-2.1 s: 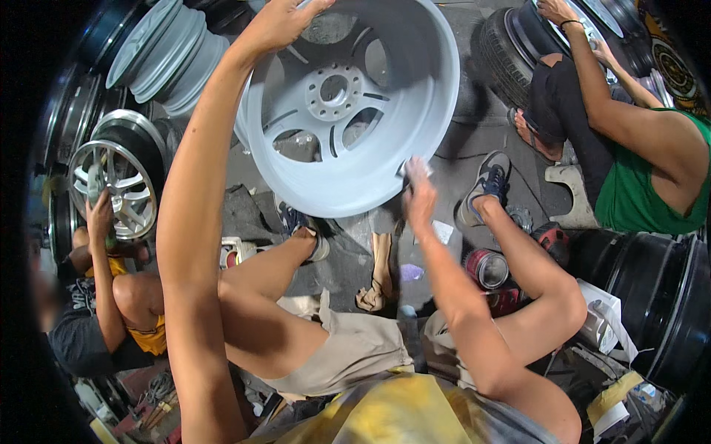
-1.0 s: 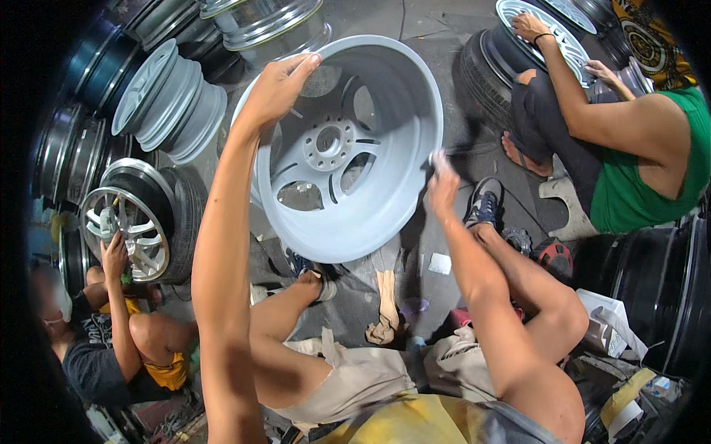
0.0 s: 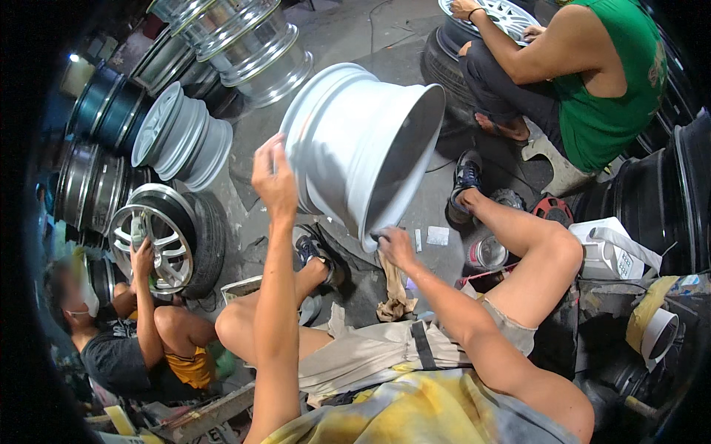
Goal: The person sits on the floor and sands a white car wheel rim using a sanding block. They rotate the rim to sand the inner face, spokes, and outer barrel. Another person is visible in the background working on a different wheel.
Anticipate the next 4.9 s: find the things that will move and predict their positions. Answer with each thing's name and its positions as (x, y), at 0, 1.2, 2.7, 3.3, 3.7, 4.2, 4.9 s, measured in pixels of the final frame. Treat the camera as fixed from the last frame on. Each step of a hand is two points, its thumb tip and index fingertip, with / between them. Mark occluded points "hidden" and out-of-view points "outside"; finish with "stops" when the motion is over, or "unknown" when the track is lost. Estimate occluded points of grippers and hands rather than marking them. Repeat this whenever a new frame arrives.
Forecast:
white car wheel rim: (361, 150) (348, 182) (308, 144) (300, 143) (305, 147) (314, 141) (311, 139)
purple sanding pad: (381, 236) (401, 226) (390, 171) (373, 182) (316, 213) (316, 203) (368, 175)
left hand: (280, 144)/(281, 136) (361, 152)/(346, 128) (288, 107)/(303, 82) (285, 106)/(298, 83) (292, 102)/(300, 79) (305, 100)/(315, 77) (310, 104)/(314, 78)
right hand: (381, 240)/(377, 232) (397, 225)/(386, 221) (393, 179)/(382, 172) (375, 191)/(366, 183) (320, 215)/(308, 212) (317, 209)/(306, 203) (368, 188)/(369, 187)

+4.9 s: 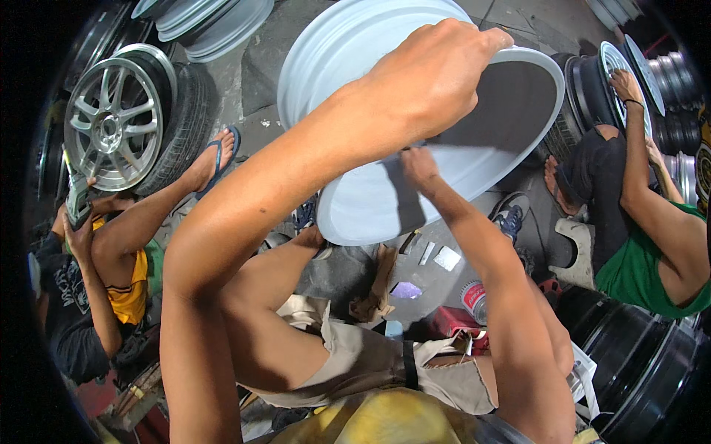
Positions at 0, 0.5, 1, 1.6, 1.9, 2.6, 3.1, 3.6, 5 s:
white car wheel rim: (422, 122) (412, 123) (434, 121) (424, 118) (419, 122) (418, 125) (439, 120) (417, 129) (425, 127)
purple sanding pad: (409, 149) (411, 145) (394, 166) (368, 164) (350, 164) (457, 134) (380, 180) (336, 178) (353, 182)
left hand: (460, 71)/(493, 42) (450, 70)/(483, 37) (479, 56)/(517, 37) (469, 53)/(511, 36) (457, 51)/(497, 32) (450, 50)/(495, 31) (476, 53)/(519, 41) (459, 55)/(503, 41) (457, 48)/(495, 32)
right hand: (401, 163)/(401, 161) (402, 159)/(405, 162) (391, 170)/(390, 168) (363, 172)/(360, 169) (351, 173)/(347, 168) (457, 144)/(454, 139) (385, 190)/(371, 175) (341, 183)/(334, 180) (357, 190)/(346, 175)

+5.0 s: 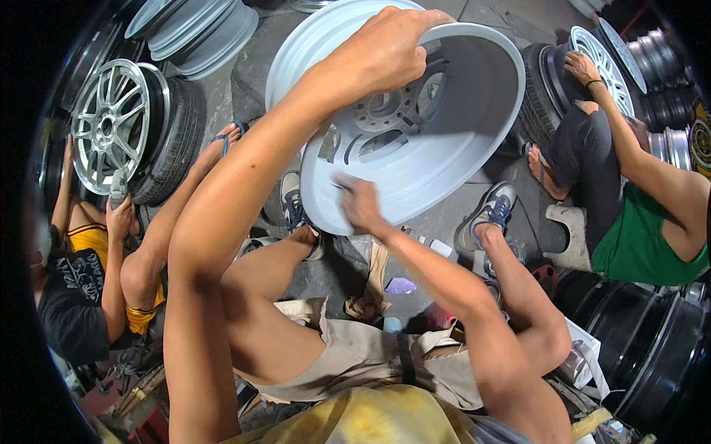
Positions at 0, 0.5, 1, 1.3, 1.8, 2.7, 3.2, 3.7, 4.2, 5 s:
white car wheel rim: (398, 115) (402, 118) (393, 121) (388, 120) (391, 123) (401, 122) (397, 123) (400, 130) (402, 133) (404, 122)
purple sanding pad: (343, 181) (393, 180) (323, 166) (435, 160) (412, 160) (330, 161) (455, 164) (386, 215) (411, 230) (402, 225)
left hand: (418, 43)/(453, 25) (417, 44)/(453, 24) (410, 47)/(445, 27) (402, 50)/(442, 28) (424, 49)/(446, 31) (450, 49)/(448, 25) (448, 48)/(447, 25) (452, 54)/(446, 32) (408, 53)/(429, 29) (378, 31)/(393, 7)
right hand: (347, 189)/(336, 175) (394, 187)/(385, 177) (320, 181)/(311, 162) (443, 177)/(428, 162) (375, 53)/(351, 58) (335, 178)/(326, 162) (452, 179)/(453, 174) (398, 208)/(389, 194) (408, 234)/(415, 235) (404, 221)/(402, 225)

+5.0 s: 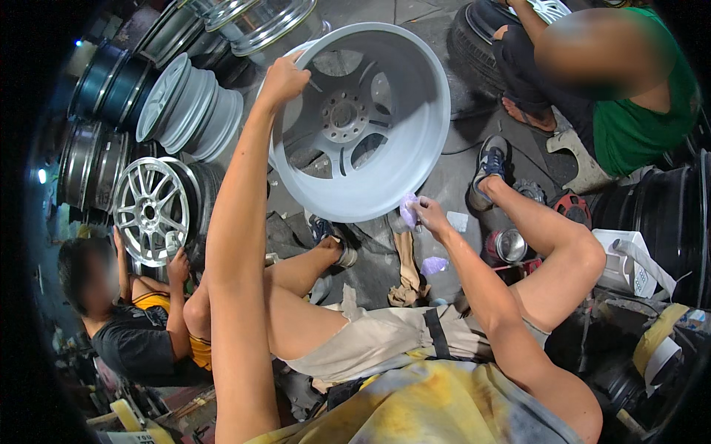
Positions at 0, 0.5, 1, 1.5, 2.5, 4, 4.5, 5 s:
purple sanding pad: (409, 210) (394, 197) (382, 193) (383, 191) (377, 205) (412, 176) (411, 152) (386, 176)
left hand: (304, 71)/(308, 50) (302, 71)/(308, 48) (304, 73)/(311, 50) (304, 75)/(313, 52) (302, 73)/(313, 48) (327, 71)/(340, 55) (345, 57)/(348, 47) (337, 52)/(340, 42)
right hand: (408, 205)/(410, 210) (395, 200)/(395, 194) (380, 197)/(378, 192) (374, 201)/(371, 199) (379, 210)/(368, 204) (405, 185)/(396, 176) (408, 170)/(399, 162) (383, 180)/(376, 175)

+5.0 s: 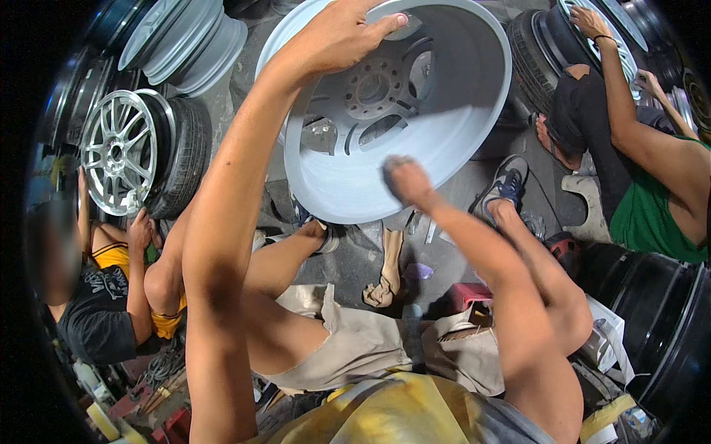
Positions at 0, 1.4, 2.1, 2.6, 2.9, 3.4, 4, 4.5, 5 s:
white car wheel rim: (387, 107) (390, 99) (390, 102) (382, 106) (392, 104) (392, 107) (397, 111) stops
purple sanding pad: (393, 165) (406, 146) (379, 168) (314, 143) (406, 163) (391, 172) (421, 176) (410, 188) (484, 126)
left hand: (409, 15)/(415, 3) (409, 15)/(414, 9) (397, 16)/(412, 2) (369, 24)/outside (368, 23)/outside (371, 30)/(404, 0) (384, 41)/(411, 8) (396, 36)/(430, 6) (388, 37)/(424, 17)
right hand: (389, 169)/(383, 161) (400, 154)/(392, 143) (382, 171)/(373, 165) (322, 151)/(327, 157) (402, 170)/(394, 160) (387, 177)/(385, 166) (420, 190)/(415, 170) (410, 200)/(403, 183) (489, 149)/(476, 131)

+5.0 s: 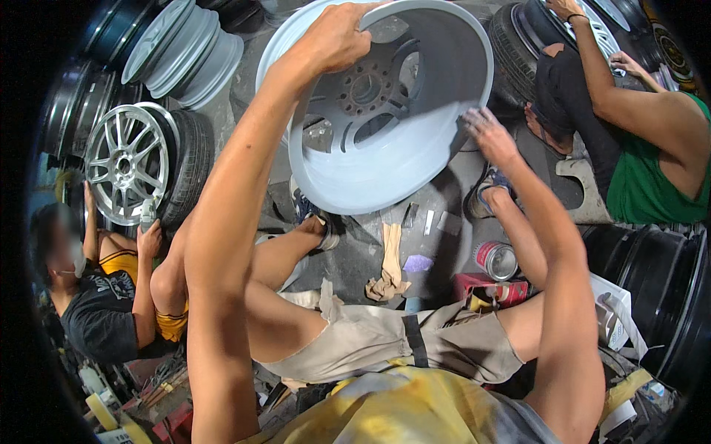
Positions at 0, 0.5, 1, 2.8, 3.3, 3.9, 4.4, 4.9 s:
white car wheel rim: (379, 102) (370, 100) (369, 98) (413, 113) (405, 139) (403, 122) (368, 98) (353, 83)
purple sanding pad: (471, 118) (353, 201) (312, 167) (401, 213) (402, 222) (378, 209) (374, 180) (313, 153)
left hand: (361, 38)/(393, 17) (353, 26)/(385, 4) (357, 27)/(389, 7) (316, 136)/(314, 153) (321, 89)/(299, 89) (437, 108)/(449, 64) (327, 49)/(348, 13) (337, 30)/(354, 6)
right hand: (478, 139)/(463, 124) (369, 204)/(358, 191) (325, 186)/(312, 169) (390, 229)/(403, 212) (381, 239)/(393, 222) (381, 214)/(373, 202) (380, 183)/(369, 175) (324, 170)/(312, 160)

